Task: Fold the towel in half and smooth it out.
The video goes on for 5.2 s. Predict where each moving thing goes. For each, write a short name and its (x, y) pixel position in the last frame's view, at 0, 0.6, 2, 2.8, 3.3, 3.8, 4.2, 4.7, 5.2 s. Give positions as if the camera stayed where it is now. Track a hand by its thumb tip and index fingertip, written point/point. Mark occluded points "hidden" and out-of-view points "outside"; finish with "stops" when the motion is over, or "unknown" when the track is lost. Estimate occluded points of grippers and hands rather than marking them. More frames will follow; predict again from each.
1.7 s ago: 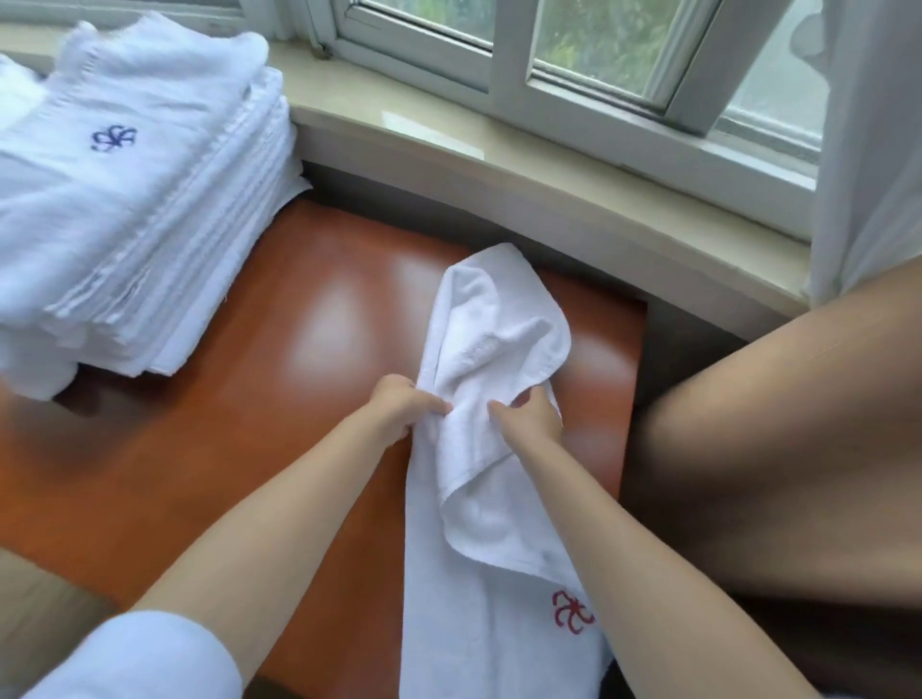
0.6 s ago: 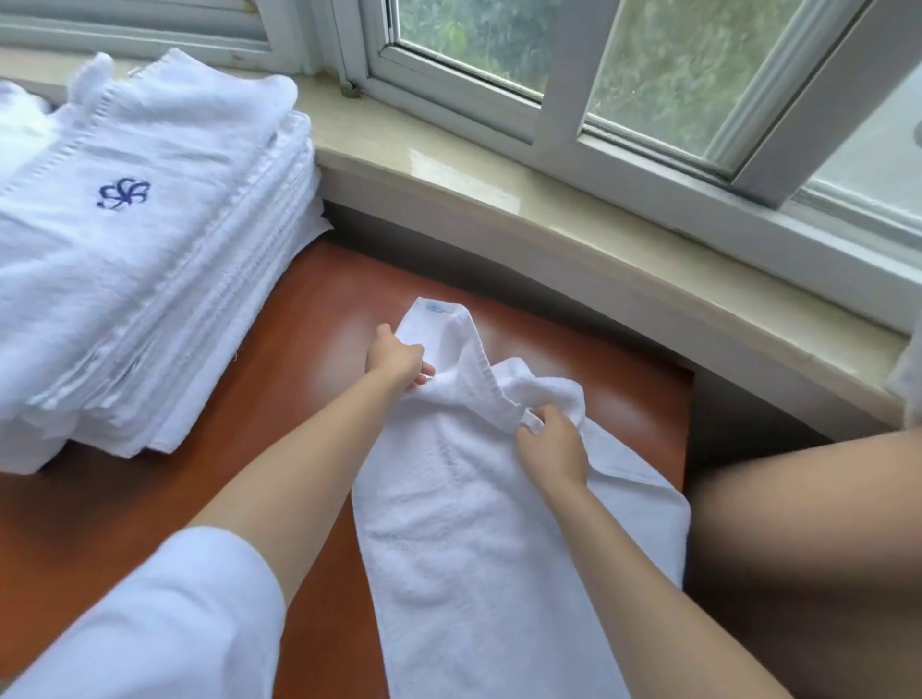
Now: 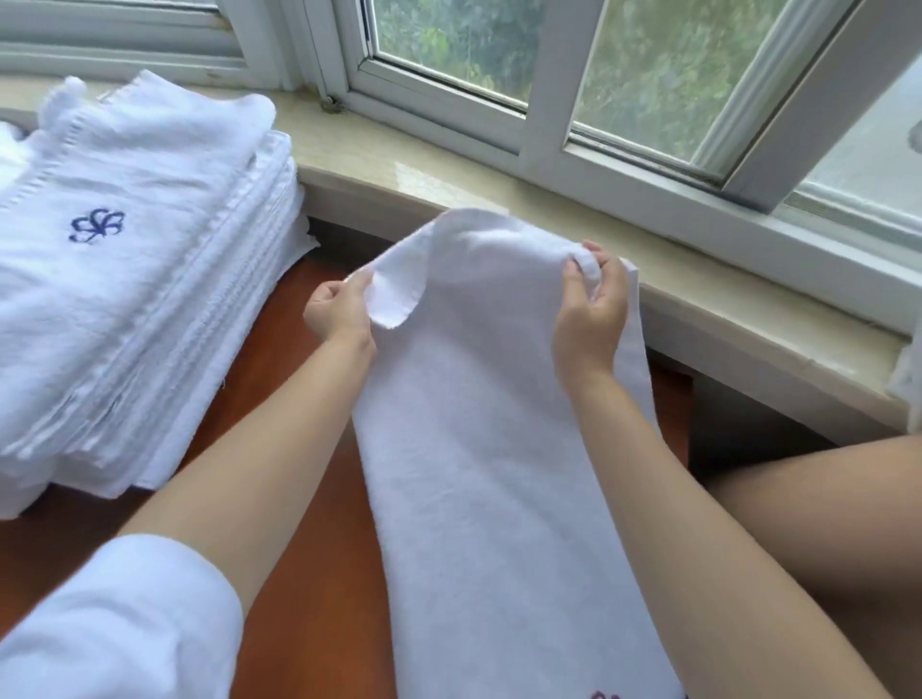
white towel with red flower emblem: (497, 461) (493, 536) (544, 602) (533, 691) outside outside outside (472, 489) (500, 613)
left hand: (373, 276)/(354, 294) (345, 436)/(344, 411) outside outside outside unknown
right hand: (568, 261)/(572, 251) (595, 430)/(589, 408) (708, 657)/(675, 625) outside outside unknown

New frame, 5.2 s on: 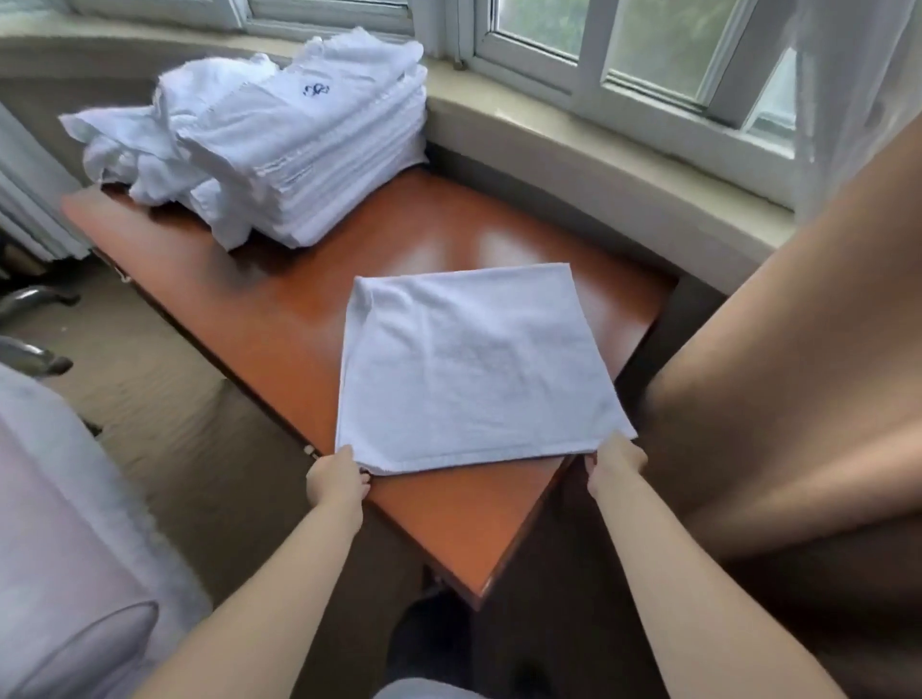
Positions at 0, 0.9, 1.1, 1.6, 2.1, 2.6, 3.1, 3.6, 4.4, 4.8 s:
white towel with red flower emblem: (475, 369) (481, 384) (481, 384) (489, 381) (474, 375) (474, 385) (471, 384) (455, 382) (465, 389) (454, 364)
left hand: (346, 450)/(354, 457) (358, 428)/(365, 434) (349, 387)/(355, 384) (350, 320)/(357, 309) (332, 322)/(338, 313) (345, 343)/(337, 337) (368, 413)/(367, 393) (367, 472)/(340, 460) (311, 471)/(326, 486) (319, 372)/(315, 365)
right hand: (608, 441)/(608, 442) (446, 439)/(442, 424) (415, 413)/(419, 399) (366, 366)/(384, 355) (371, 354)/(368, 343) (376, 401)/(380, 391) (464, 441)/(465, 431) (562, 453)/(576, 462) (620, 417)/(618, 412) (608, 355)/(631, 342)

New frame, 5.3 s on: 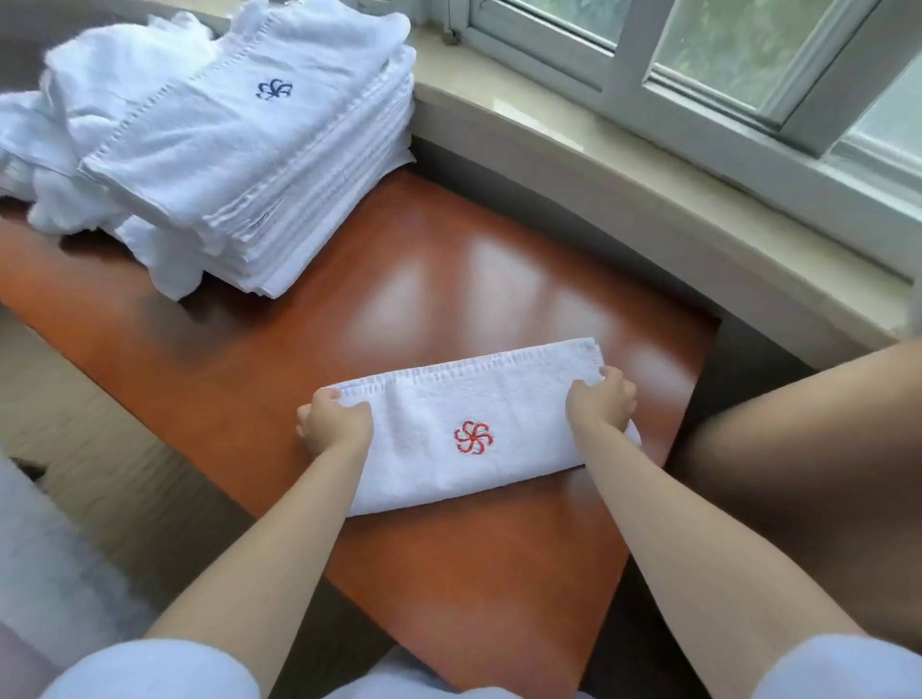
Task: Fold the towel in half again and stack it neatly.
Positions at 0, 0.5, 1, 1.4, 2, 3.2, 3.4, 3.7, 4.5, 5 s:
white towel with red flower emblem: (473, 425) (470, 421) (470, 415) (474, 456) (400, 625) outside outside outside outside outside
left hand: (356, 410)/(338, 395) (341, 409)/(321, 406) (333, 395)/(324, 404) (370, 448)/(357, 458) (270, 547)/(285, 526) outside outside outside outside outside
right hand: (585, 386)/(601, 370) (598, 382)/(608, 379) (609, 382)/(616, 386) (598, 422)/(615, 430) (509, 447)/(520, 434) outside outside outside outside (137, 34)/(152, 10)

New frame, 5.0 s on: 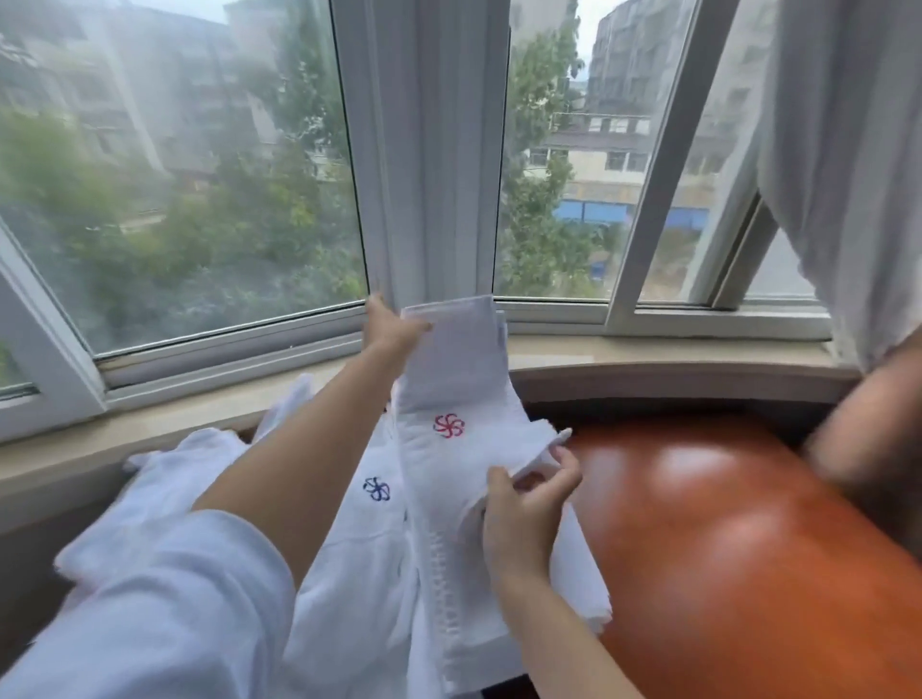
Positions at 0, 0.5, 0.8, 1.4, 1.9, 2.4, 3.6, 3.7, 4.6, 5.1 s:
white towel with red flower emblem: (464, 425) (456, 433) (452, 450) (460, 470) (470, 469) (481, 451) (471, 460) stops
white towel with purple flower emblem: (346, 540) (346, 540) (346, 540) (346, 540) (346, 540) (346, 540) (238, 539) (220, 542) outside (99, 617)
left hand: (433, 324)/(388, 299) (429, 424)/(409, 392) (435, 459)/(429, 425) (439, 479)/(428, 444) (438, 426)/(427, 404) (434, 414)/(456, 378) (169, 551)/(181, 508) (149, 584)/(161, 528) outside (106, 574)/(140, 539)
right hand: (503, 464)/(545, 436) (506, 465)/(519, 461) (501, 539)/(528, 528) (538, 526)/(532, 537) (502, 501)/(522, 468) (467, 468)/(470, 452) (242, 600)/(279, 579) (245, 595)/(271, 596) outside/(82, 541) (177, 576)/(141, 563)

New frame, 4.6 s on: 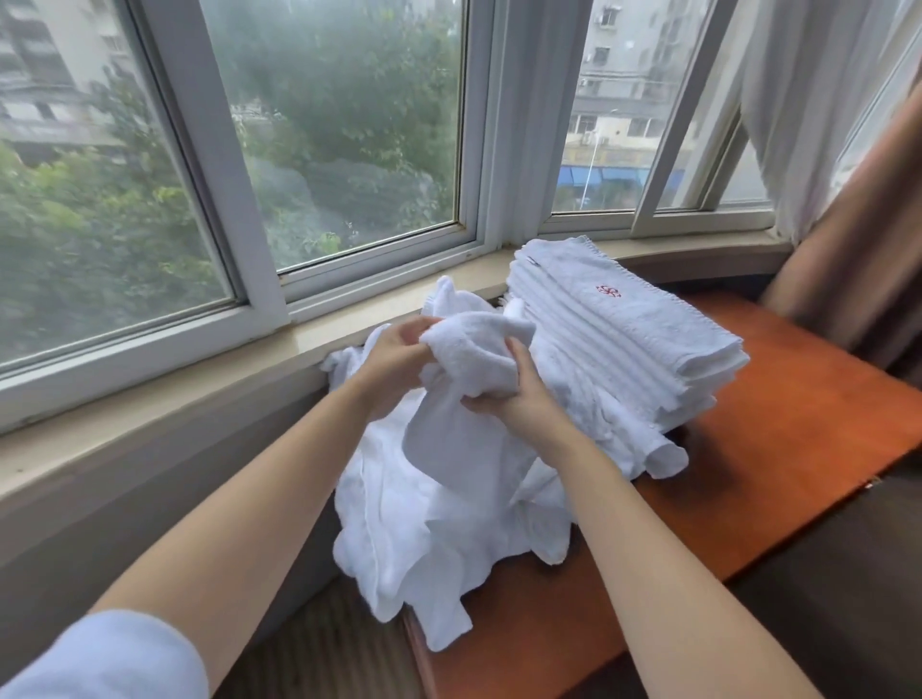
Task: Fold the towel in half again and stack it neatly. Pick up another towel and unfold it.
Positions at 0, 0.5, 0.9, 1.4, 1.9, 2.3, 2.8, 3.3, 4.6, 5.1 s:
white towel with purple flower emblem: (468, 396) (537, 367) (544, 398) (589, 339) (622, 383) (775, 422) (885, 349) (903, 326) (873, 298) outside
left hand: (450, 353)/(460, 334) (480, 373)/(486, 352) (457, 414)/(464, 376) (572, 286)/(569, 277) (633, 299)/(625, 295) (780, 337)/(770, 337) (855, 289)/(846, 285) (880, 278)/(872, 272) (840, 267)/(844, 267) (921, 324)/(912, 328)
right hand: (460, 396)/(482, 341) (601, 323)/(591, 313) (654, 351)/(634, 345) (626, 332)/(651, 283) (658, 332)/(640, 331) (799, 360)/(785, 364) (902, 293)/(879, 301) outside (868, 253)/(862, 264) (911, 297)/(902, 301)

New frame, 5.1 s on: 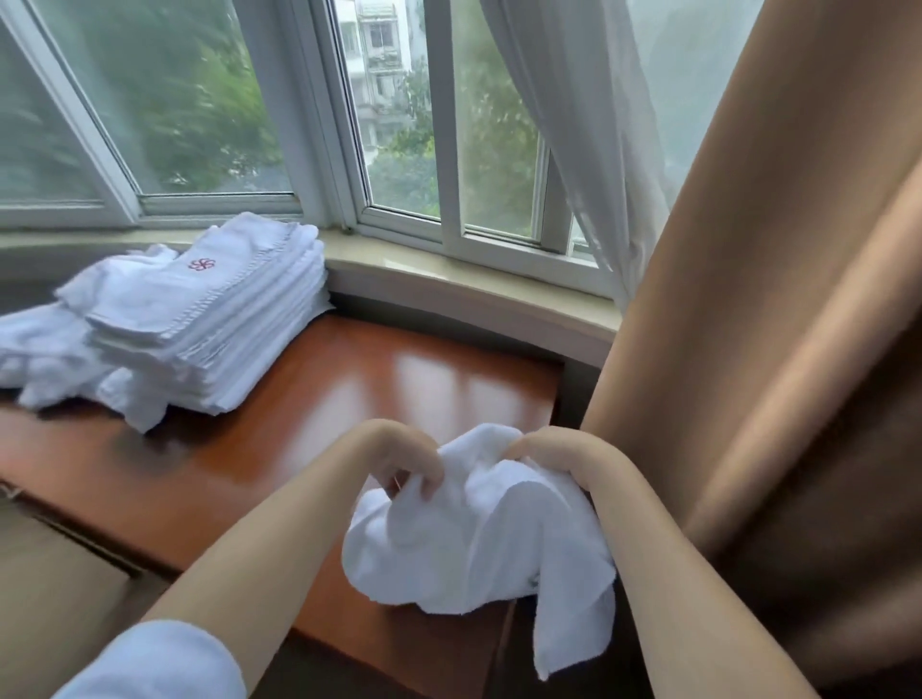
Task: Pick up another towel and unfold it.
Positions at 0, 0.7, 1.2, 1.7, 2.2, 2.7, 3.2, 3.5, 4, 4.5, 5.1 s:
white towel with purple flower emblem: (483, 526) (408, 377) (404, 376) (438, 423) (460, 493) (445, 525) (418, 466) (366, 413) (377, 429) (412, 480) (394, 381)
left hand: (423, 493)/(442, 500) (374, 402)/(372, 402) (390, 441)/(393, 438) (421, 528)/(422, 516) (380, 666)/(381, 649) outside (313, 463)/(315, 445) (312, 445)/(305, 438) (340, 500)/(329, 510) (343, 498)/(354, 507) (311, 327)/(313, 322)
right hand: (499, 463)/(508, 467) (453, 415)/(457, 401) (444, 418)/(448, 412) (467, 491)/(454, 494) (532, 540)/(529, 523) (586, 616)/(578, 593) (470, 410)/(477, 409) (449, 380)/(449, 379) (458, 445)/(465, 448) (456, 477)/(475, 484) (418, 323)/(423, 291)

